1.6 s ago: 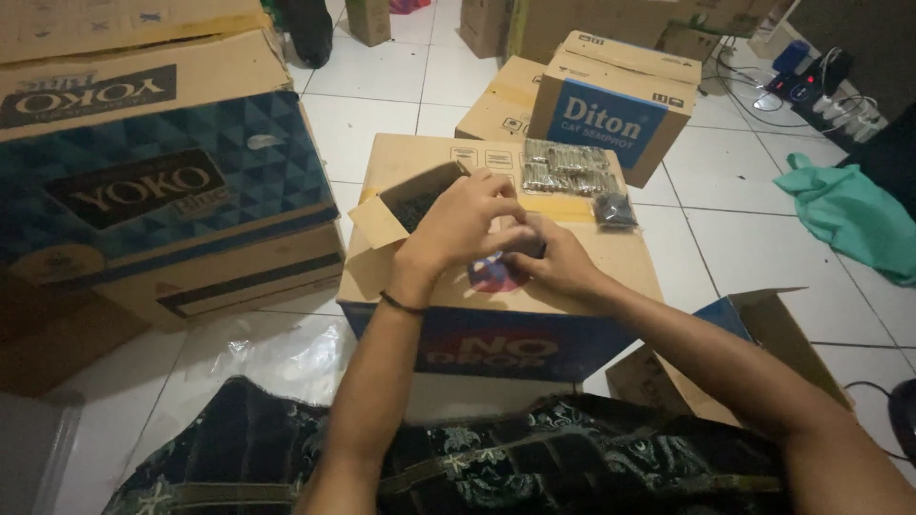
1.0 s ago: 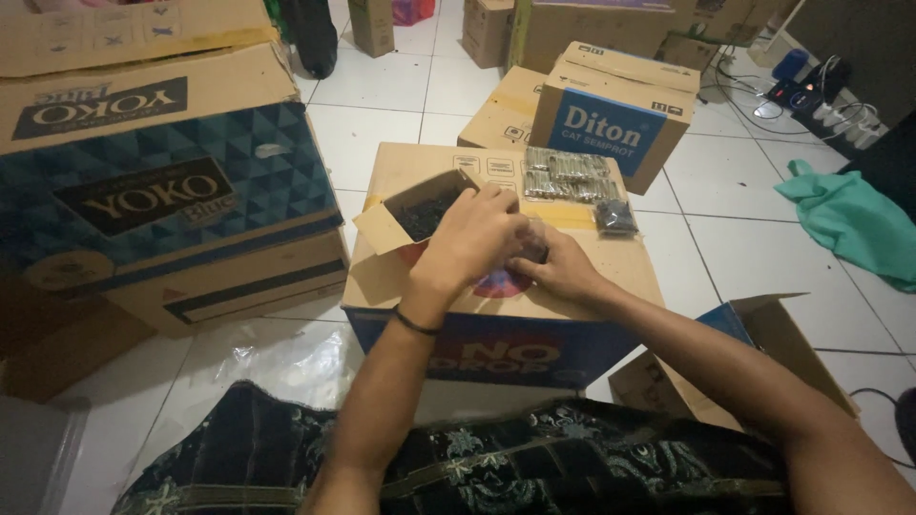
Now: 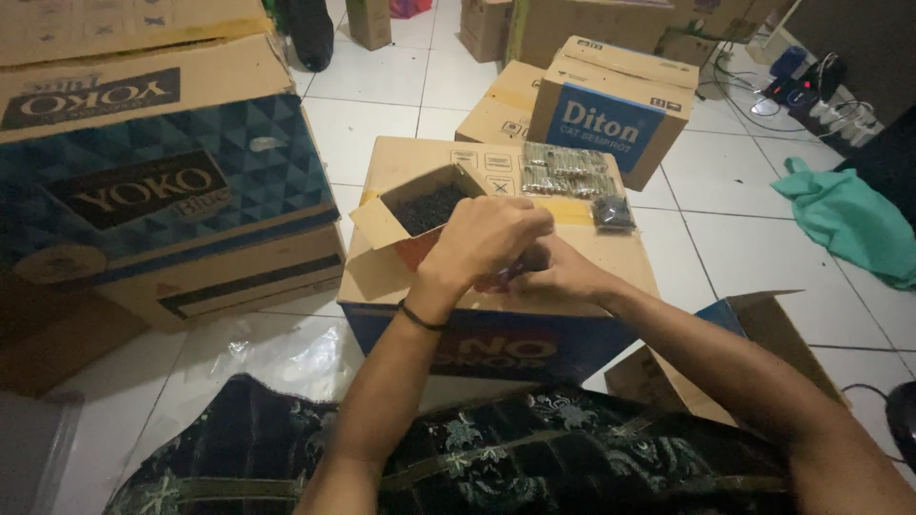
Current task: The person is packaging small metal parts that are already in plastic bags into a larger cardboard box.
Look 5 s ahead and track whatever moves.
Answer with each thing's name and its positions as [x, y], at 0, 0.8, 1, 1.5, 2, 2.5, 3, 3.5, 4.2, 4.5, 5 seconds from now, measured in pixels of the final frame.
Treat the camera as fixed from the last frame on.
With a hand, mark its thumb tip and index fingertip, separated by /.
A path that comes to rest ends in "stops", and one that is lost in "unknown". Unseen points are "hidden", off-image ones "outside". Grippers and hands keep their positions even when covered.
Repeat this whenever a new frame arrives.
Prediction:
small clear plastic bag of black screws: [531, 257] [541, 231] stops
left hand: [540, 235]/[543, 227] [432, 215]/[419, 208] [422, 211]/[420, 211] [418, 212]/[422, 220] [430, 212]/[429, 208] [549, 208]/[548, 202] [509, 196]/[514, 189] [438, 226]/[445, 225] [442, 227]/[446, 227] [427, 231]/[443, 232] [426, 230]/[442, 227]
right hand: [497, 285]/[485, 261] [521, 252]/[523, 232] [521, 253]/[524, 233] [521, 253]/[523, 233] [523, 251]/[524, 235] [517, 253]/[522, 239] [524, 253]/[525, 238] stops

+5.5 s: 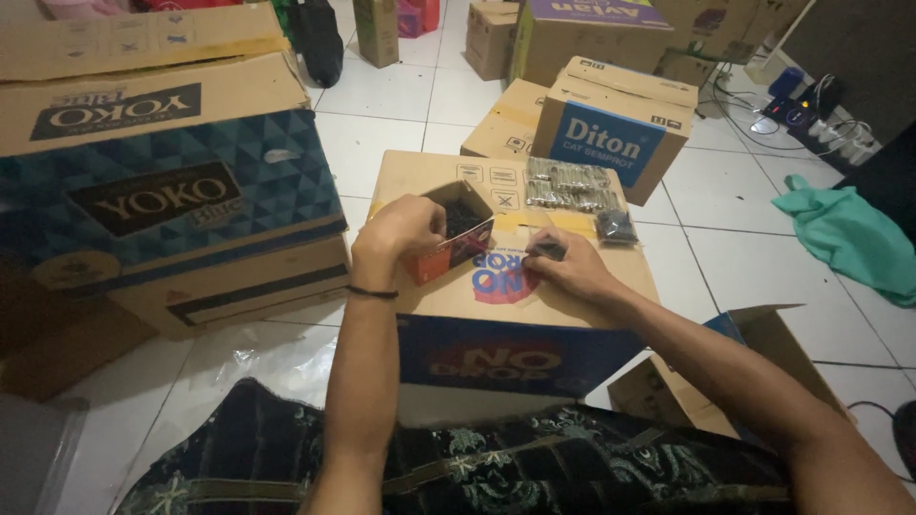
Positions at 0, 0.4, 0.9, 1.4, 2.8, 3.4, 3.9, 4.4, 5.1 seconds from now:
left hand: [436, 243]/[443, 241] [436, 244]/[442, 241] [495, 207]/[497, 195] [548, 220]/[548, 204] [506, 214]/[506, 202] [533, 256]/[535, 243] [536, 262]/[540, 247] [540, 274]/[546, 252] [450, 224]/[453, 211]
right hand: [525, 264]/[527, 250] [526, 265]/[528, 251] [525, 265]/[527, 249] [525, 265]/[526, 250] [526, 267]/[526, 253] [522, 269]/[524, 252] [519, 271]/[526, 255] [519, 279]/[524, 259] [520, 284]/[522, 257]

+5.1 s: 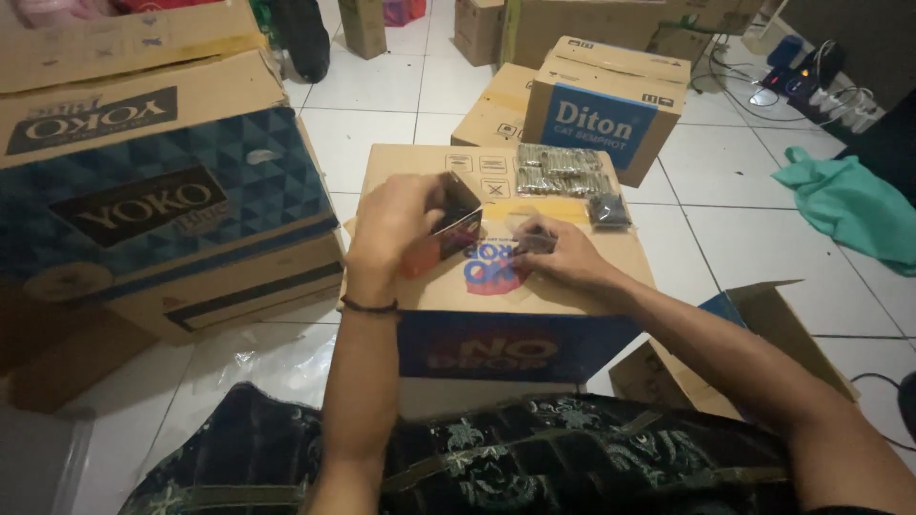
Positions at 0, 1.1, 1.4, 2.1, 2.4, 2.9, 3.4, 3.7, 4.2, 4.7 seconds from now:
left hand: [440, 215]/[443, 202] [489, 199]/[490, 185] [530, 212]/[531, 198] [425, 229]/[434, 222] [428, 228]/[431, 223] [449, 214]/[449, 204] [509, 227]/[519, 209] [497, 213]/[510, 189] [462, 174]/[479, 174] [430, 220]/[435, 207]

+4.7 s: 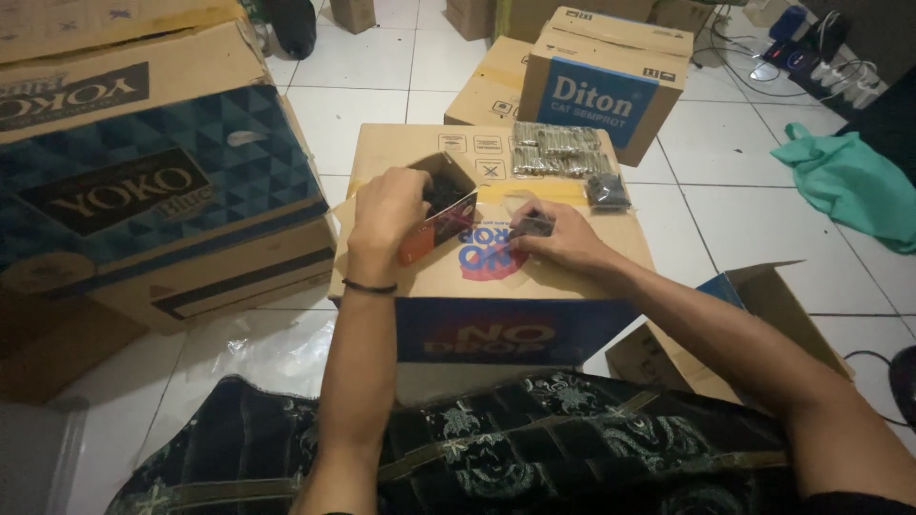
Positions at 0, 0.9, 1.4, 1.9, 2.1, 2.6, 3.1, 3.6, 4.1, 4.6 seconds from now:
small clear plastic bag of black screws: [531, 220] [532, 220] [533, 220] [532, 221] [534, 225] [531, 223] [532, 221] [531, 222] [532, 222] [553, 192]
left hand: [423, 204]/[428, 190] [419, 212]/[423, 209] [415, 219]/[419, 216] [450, 190]/[455, 178] [495, 193]/[503, 174] [445, 181]/[443, 167] [415, 218]/[422, 214] [451, 194]/[460, 185] [491, 192]/[498, 174] [401, 211]/[402, 209]
right hand: [512, 251]/[512, 229] [512, 250]/[512, 227] [513, 250]/[513, 229] [514, 250]/[512, 228] [512, 253]/[513, 231] [512, 253]/[512, 231] [513, 250]/[513, 228] [513, 249]/[513, 228] [513, 251]/[513, 229] [529, 213]/[530, 199]

